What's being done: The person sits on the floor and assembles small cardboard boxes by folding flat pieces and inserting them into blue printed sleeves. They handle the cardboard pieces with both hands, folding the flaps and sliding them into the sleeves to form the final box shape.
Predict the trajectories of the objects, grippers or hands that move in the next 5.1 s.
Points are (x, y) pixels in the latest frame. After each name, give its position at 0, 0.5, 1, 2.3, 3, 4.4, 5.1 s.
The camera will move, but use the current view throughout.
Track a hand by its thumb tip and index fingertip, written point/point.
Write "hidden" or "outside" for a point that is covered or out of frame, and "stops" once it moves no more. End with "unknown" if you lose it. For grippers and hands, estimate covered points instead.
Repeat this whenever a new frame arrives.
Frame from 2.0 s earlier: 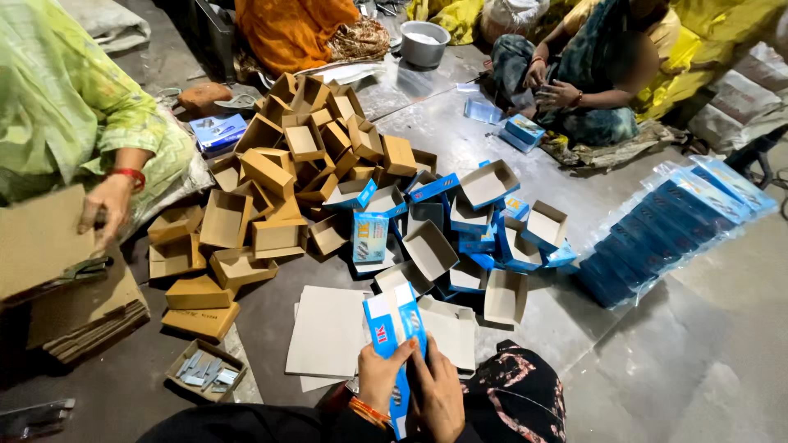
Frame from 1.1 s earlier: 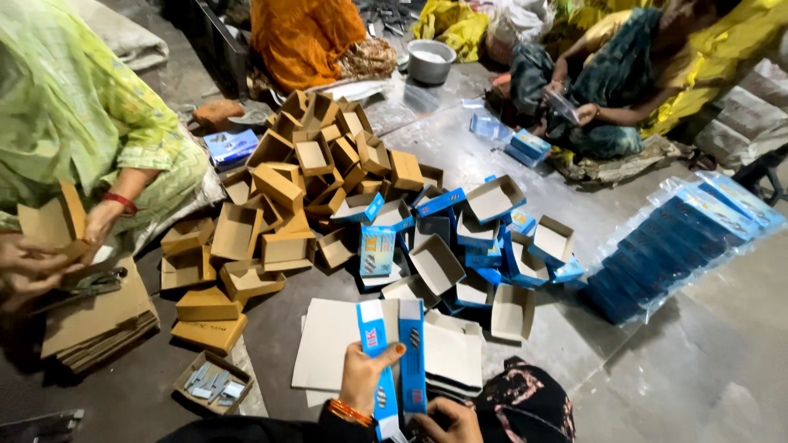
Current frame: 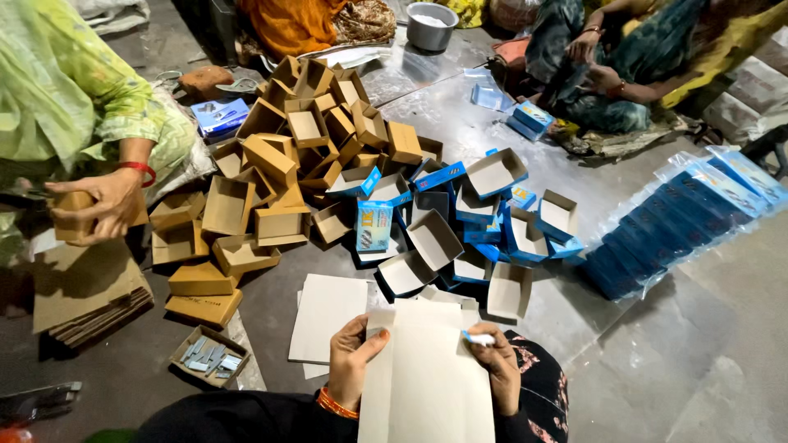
blue and white flat box blanks: (426, 373) (423, 346) (424, 365) (416, 343) (426, 382) (426, 406) (425, 395)
left hand: (382, 334)/(390, 324) (391, 340)/(394, 327) (395, 349)/(408, 347) (379, 324)/(379, 308) (386, 334)/(394, 318) (398, 349)/(397, 344) (396, 343)/(401, 337)
right hand: (479, 348)/(474, 334) (458, 341)/(461, 315) (466, 348)/(456, 343) (474, 362)/(467, 349) (477, 348)/(469, 327) (462, 354)/(451, 351) (462, 352)/(452, 344)

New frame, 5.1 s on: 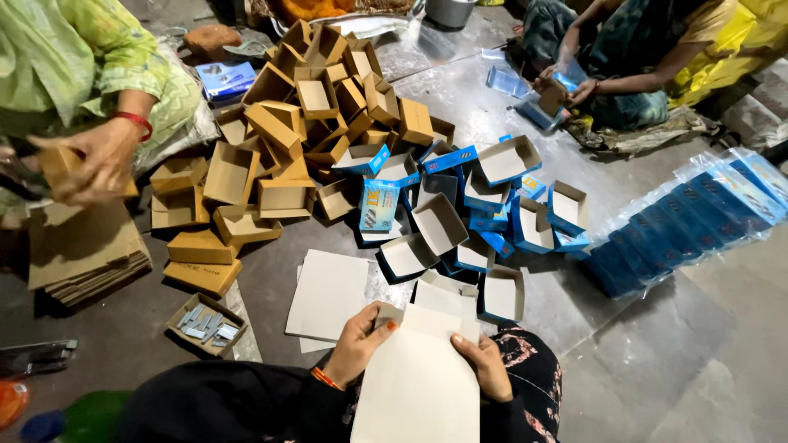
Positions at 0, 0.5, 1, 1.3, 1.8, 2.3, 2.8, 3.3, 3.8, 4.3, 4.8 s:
blue and white flat box blanks: (419, 379) (423, 387) (419, 376) (419, 376) (413, 373) (426, 393) (426, 372) (407, 371) (456, 294) (442, 304) (444, 310)
left hand: (393, 326)/(398, 320) (380, 328)/(391, 324) (387, 325)/(390, 302) (391, 327)/(401, 324) (405, 343)/(414, 335) (419, 360)/(428, 346) (371, 312)/(382, 317) (392, 328)/(402, 310) (361, 310)/(362, 297) (334, 323)/(332, 307) (312, 321)/(290, 296)
right hand: (458, 339)/(448, 331) (480, 345)/(468, 341) (465, 337)/(464, 313) (457, 340)/(446, 332) (445, 361)/(440, 351) (429, 369)/(423, 366) (466, 335)/(464, 322) (423, 347)/(429, 309) (479, 295)/(491, 266) (464, 304)/(472, 275) (340, 344)/(333, 314)

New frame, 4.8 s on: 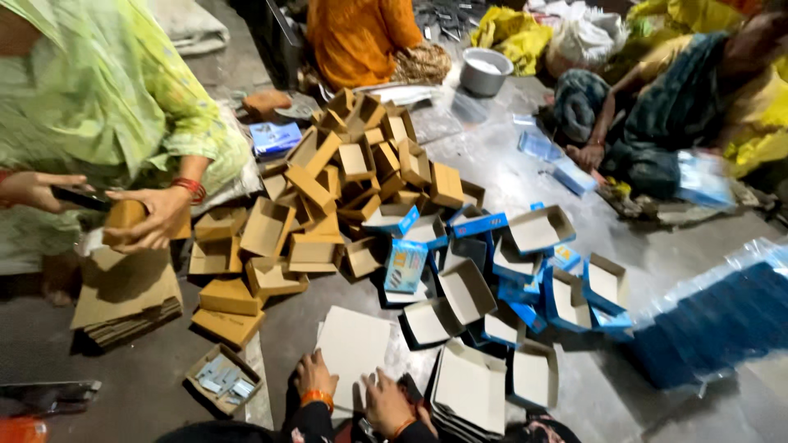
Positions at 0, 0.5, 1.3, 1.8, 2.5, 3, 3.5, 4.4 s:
blue and white flat box blanks: (351, 354) (351, 354) (351, 354) (370, 335) (417, 392) (421, 375) (396, 396) (392, 422)
left hand: (338, 375)/(318, 345) (338, 371)/(327, 346) (339, 361)/(323, 339) (358, 352)/(353, 338) (415, 408)/(419, 400) (411, 397)/(415, 384) (431, 409)/(425, 389) (392, 365)/(375, 369)
right hand: (365, 405)/(360, 371) (355, 402)/(347, 381) (350, 390)/(348, 361) (410, 362)/(427, 335) (443, 408)/(457, 372) (459, 387)/(451, 363) (396, 425)/(397, 412) outside

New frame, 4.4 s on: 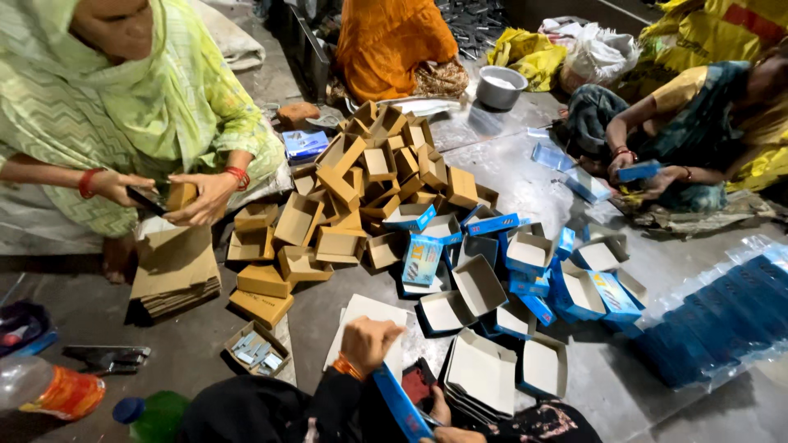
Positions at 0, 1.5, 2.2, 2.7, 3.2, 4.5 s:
blue and white flat box blanks: (401, 404) (444, 384) (389, 404) (413, 382) (436, 410) outside
left hand: (405, 335)/(390, 339) (399, 343)/(439, 352) (363, 301)/(387, 333) (385, 335)/(406, 328) (403, 354)/(420, 352) (418, 372)/(423, 365)
right hand: (426, 431)/(437, 431) (454, 388)/(452, 375) outside (452, 429)/(442, 437) (485, 378)/(482, 355) (481, 399)/(475, 382)

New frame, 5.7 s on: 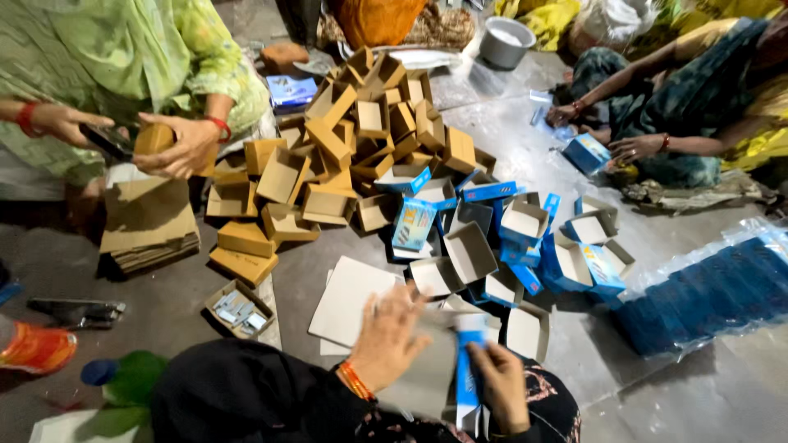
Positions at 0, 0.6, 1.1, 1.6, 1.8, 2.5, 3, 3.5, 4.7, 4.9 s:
blue and white flat box blanks: (433, 367) (424, 348) (433, 372) (434, 378) (433, 380) (424, 389) (430, 382) (431, 380) (434, 352) (421, 354)
left hand: (427, 338)/(423, 291) (397, 313)/(390, 279) (404, 325)/(410, 302) (408, 327)/(414, 311) (406, 326)/(412, 310) (409, 324)/(414, 329) (405, 326)/(411, 315) (389, 324)/(405, 331) (404, 344)/(414, 350) (417, 354)/(425, 351)
right hand: (470, 350)/(465, 351) (493, 348)/(484, 332) (492, 351)/(491, 324) (495, 356)/(490, 339) (494, 355)/(494, 347) (474, 374)/(472, 360) (477, 353)/(471, 343) (505, 358)/(483, 364) (465, 355)/(453, 347) (467, 356)/(456, 345)

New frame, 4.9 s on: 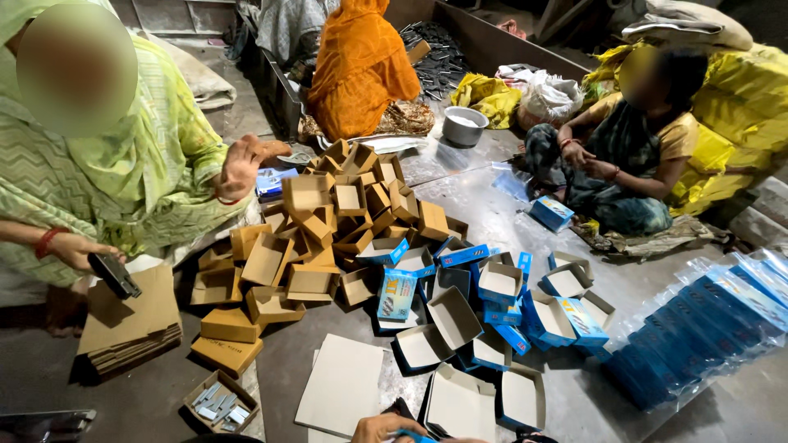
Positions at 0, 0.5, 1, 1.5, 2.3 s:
blue and white flat box blanks: (416, 437) (428, 440) outside outside (472, 403)
left hand: (411, 437)/(419, 432) (427, 433)/(436, 422) (403, 410)/(407, 406) (408, 428)/(402, 414) (364, 386)/(361, 371)
right hand: (464, 434)/(453, 424) (466, 431)/(457, 412) outside/(481, 415) (468, 423)/(463, 421) (497, 395)/(507, 363)

